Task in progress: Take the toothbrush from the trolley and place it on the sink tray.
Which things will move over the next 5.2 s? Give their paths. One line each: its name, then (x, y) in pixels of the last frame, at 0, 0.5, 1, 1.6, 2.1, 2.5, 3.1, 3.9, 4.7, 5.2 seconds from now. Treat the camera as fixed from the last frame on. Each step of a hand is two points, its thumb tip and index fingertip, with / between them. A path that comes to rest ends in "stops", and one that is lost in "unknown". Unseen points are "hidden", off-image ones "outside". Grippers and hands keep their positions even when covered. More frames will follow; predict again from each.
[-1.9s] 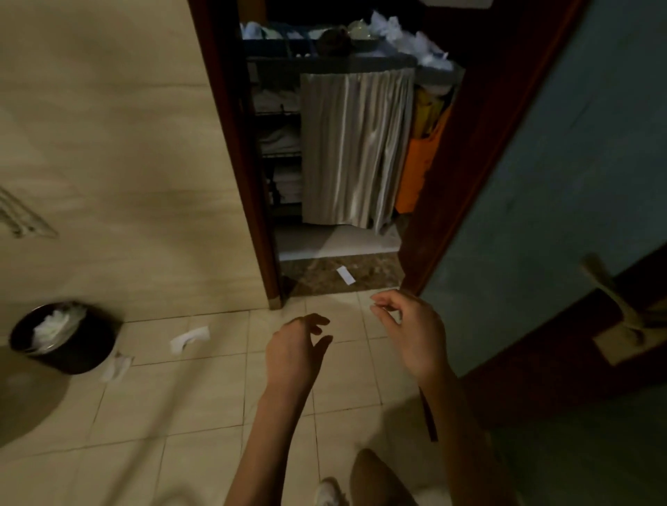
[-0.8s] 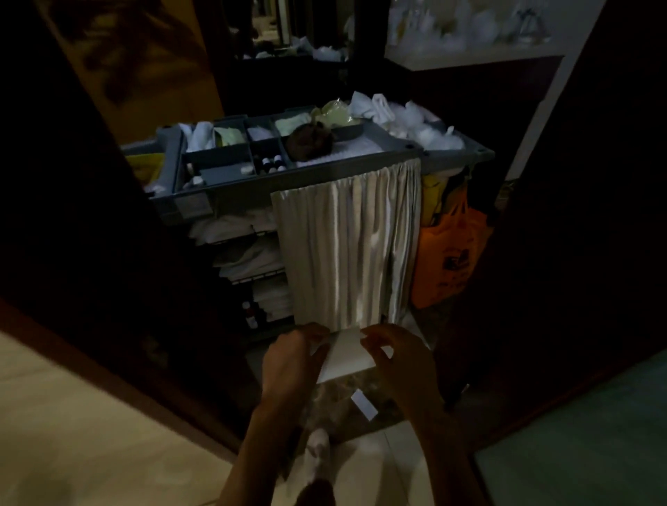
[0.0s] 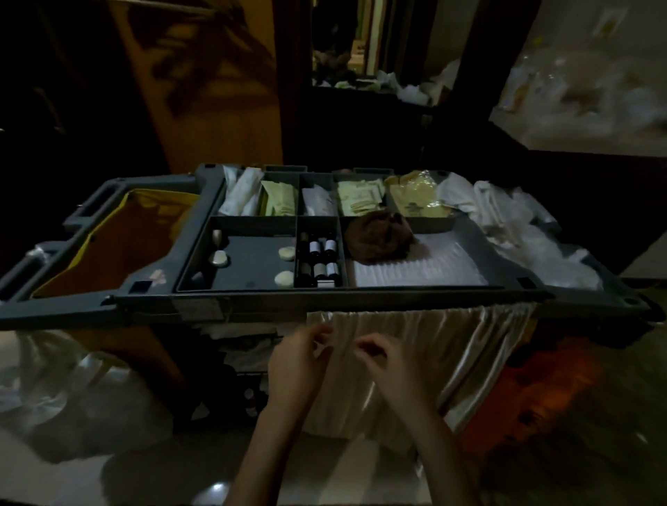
white toothbrush packet: (243, 191) (243, 191) (243, 191) (238, 188) (237, 197) (190, 212) (180, 209) (198, 210) (213, 214) (218, 220)
white toothbrush packet: hidden hidden hidden hidden (208, 164) (208, 164) (208, 164) (205, 166) (212, 159) (215, 179)
left hand: (333, 343)/(334, 326) (259, 262)/(261, 251) (222, 253)/(223, 237) (218, 237)/(219, 232) (211, 227)/(207, 219) (209, 220)/(209, 219) (197, 222)/(192, 214) (201, 221)/(199, 209) (217, 228)/(215, 219) (225, 229)/(219, 224)
right hand: (354, 354)/(350, 344) (279, 256)/(276, 252) (232, 201)/(235, 192) (233, 209)/(231, 195) (240, 224)/(248, 205) (217, 232)/(213, 224) (236, 195)/(238, 187) (218, 202)/(227, 191) (240, 223)/(237, 218) (233, 240)/(234, 237)

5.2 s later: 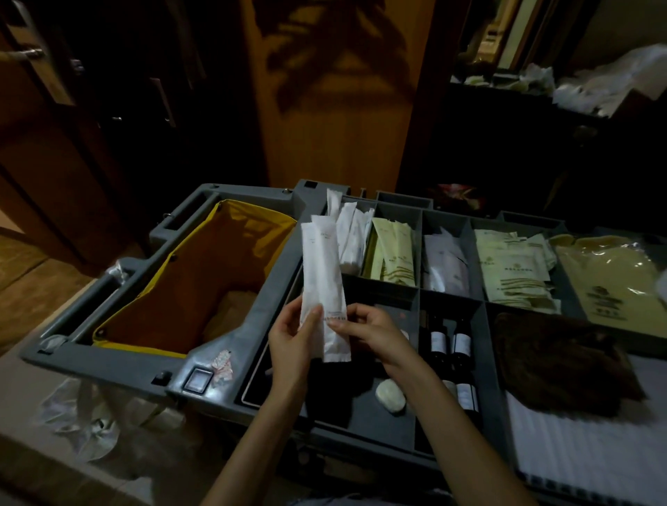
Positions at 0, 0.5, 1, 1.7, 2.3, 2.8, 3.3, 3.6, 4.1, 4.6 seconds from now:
white toothbrush packet: (312, 287) (383, 306) outside hidden hidden hidden hidden hidden hidden hidden
white toothbrush packet: (330, 288) (451, 330) outside hidden hidden hidden hidden hidden hidden hidden
left hand: (319, 307)/(312, 294) (374, 337)/(372, 322) outside unknown
right hand: (327, 325)/(329, 319) (392, 355)/(402, 325) outside unknown

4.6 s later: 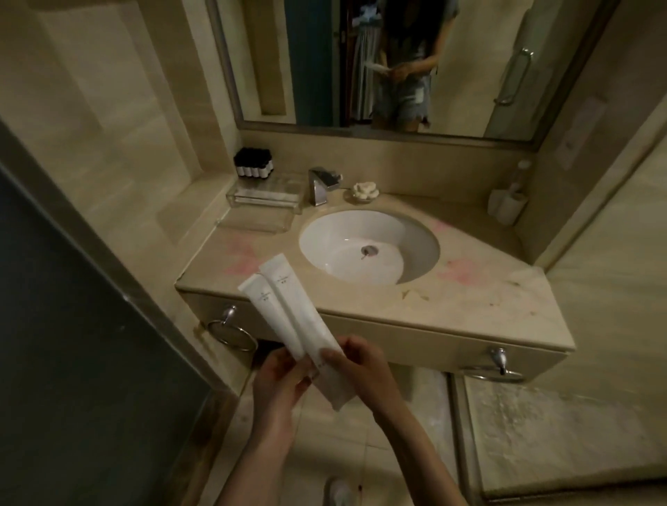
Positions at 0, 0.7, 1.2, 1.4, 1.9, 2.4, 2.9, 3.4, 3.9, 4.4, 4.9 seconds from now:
white toothbrush packet: (286, 330) (266, 263) (240, 222) (248, 221) (250, 219) (251, 211) (251, 214) (256, 212) (261, 203) stops
white toothbrush packet: (306, 324) (280, 252) (249, 212) (254, 212) (257, 210) (264, 202) stops
left hand: (314, 362)/(304, 345) (273, 263)/(276, 265) (243, 207)/(241, 210) (251, 206)/(249, 214) (254, 208)/(254, 215) (258, 205)/(256, 203) (256, 205)/(255, 208) (254, 206)/(253, 211) (257, 198)/(257, 203) (261, 204)/(259, 205) (247, 206)/(250, 202)
right hand: (321, 350)/(326, 354) (291, 264)/(295, 265) (261, 209)/(261, 212) (269, 205)/(267, 203) (272, 207)/(271, 205) (274, 225)/(276, 208) (276, 219)/(274, 205) (277, 216)/(271, 204) (271, 215)/(268, 208) (276, 217)/(278, 205) (277, 220)/(276, 204)

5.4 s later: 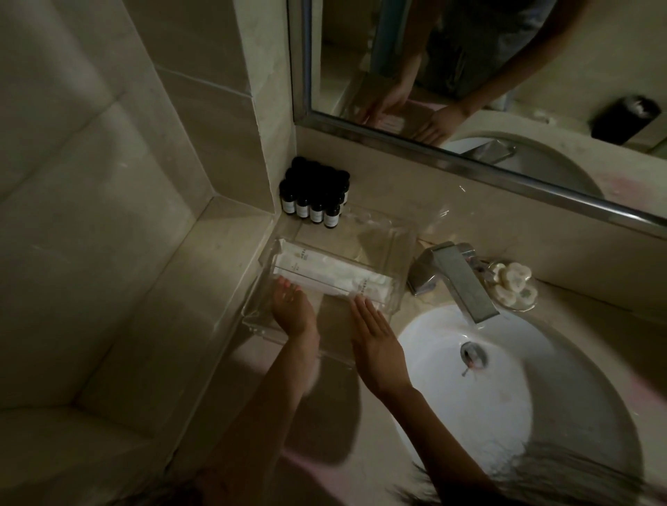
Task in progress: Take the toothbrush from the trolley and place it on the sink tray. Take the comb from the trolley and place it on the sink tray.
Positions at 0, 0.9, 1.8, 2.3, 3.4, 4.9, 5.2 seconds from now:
left hand: (300, 291)/(287, 279) (298, 397)/(294, 376) outside unknown
right hand: (355, 338)/(355, 302) (361, 383)/(356, 372) outside unknown

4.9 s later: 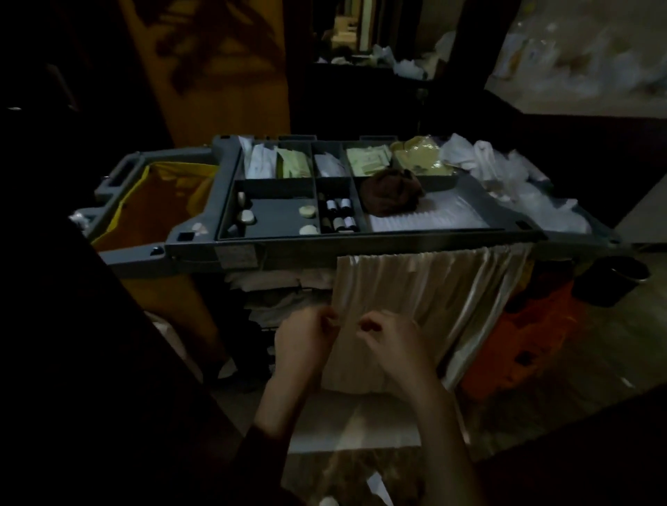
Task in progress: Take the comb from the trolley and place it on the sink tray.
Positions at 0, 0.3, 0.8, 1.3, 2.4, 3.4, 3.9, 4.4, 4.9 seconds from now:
pale green comb packet: hidden hidden hidden (295, 166) (295, 166) (291, 155) (273, 152) (268, 156) (263, 150)
pale green comb packet: hidden hidden hidden hidden (286, 101) (286, 101) (286, 101) (288, 115) (287, 103)
left hand: (339, 323)/(337, 315) (301, 313)/(299, 303) (256, 242)/(251, 233) (294, 207)/(291, 195) (286, 171)/(286, 165) (290, 160)/(289, 162) (278, 155)/(277, 152) (272, 154)/(270, 153) (267, 152)/(266, 146)
right hand: (359, 331)/(354, 323) (296, 297)/(290, 290) (261, 227)/(258, 226) (305, 185)/(299, 182) (300, 163)/(305, 163) (300, 155)/(301, 160) (293, 158)/(293, 157) (289, 172)/(299, 164) (294, 161)/(300, 163)

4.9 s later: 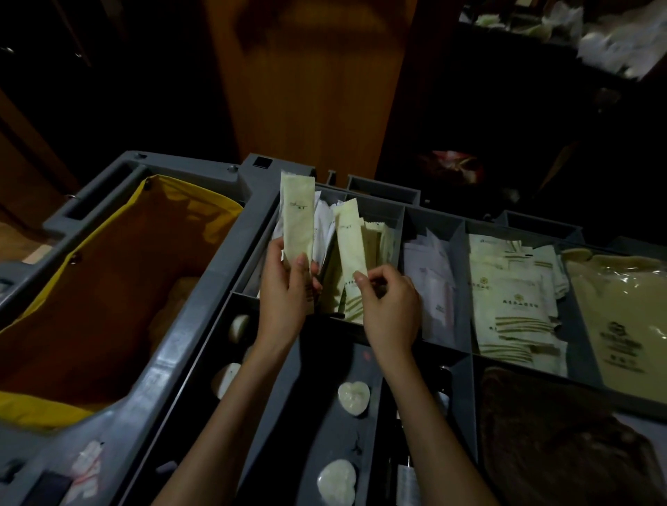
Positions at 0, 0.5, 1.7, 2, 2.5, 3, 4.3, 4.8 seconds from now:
pale green comb packet: (298, 241) (327, 250) outside hidden hidden hidden hidden hidden
pale green comb packet: (353, 260) (371, 249) hidden hidden hidden hidden hidden hidden
left hand: (301, 252)/(304, 239) (333, 260)/(333, 249) outside unknown
right hand: (355, 271)/(364, 282) (376, 270)/(387, 247) outside unknown

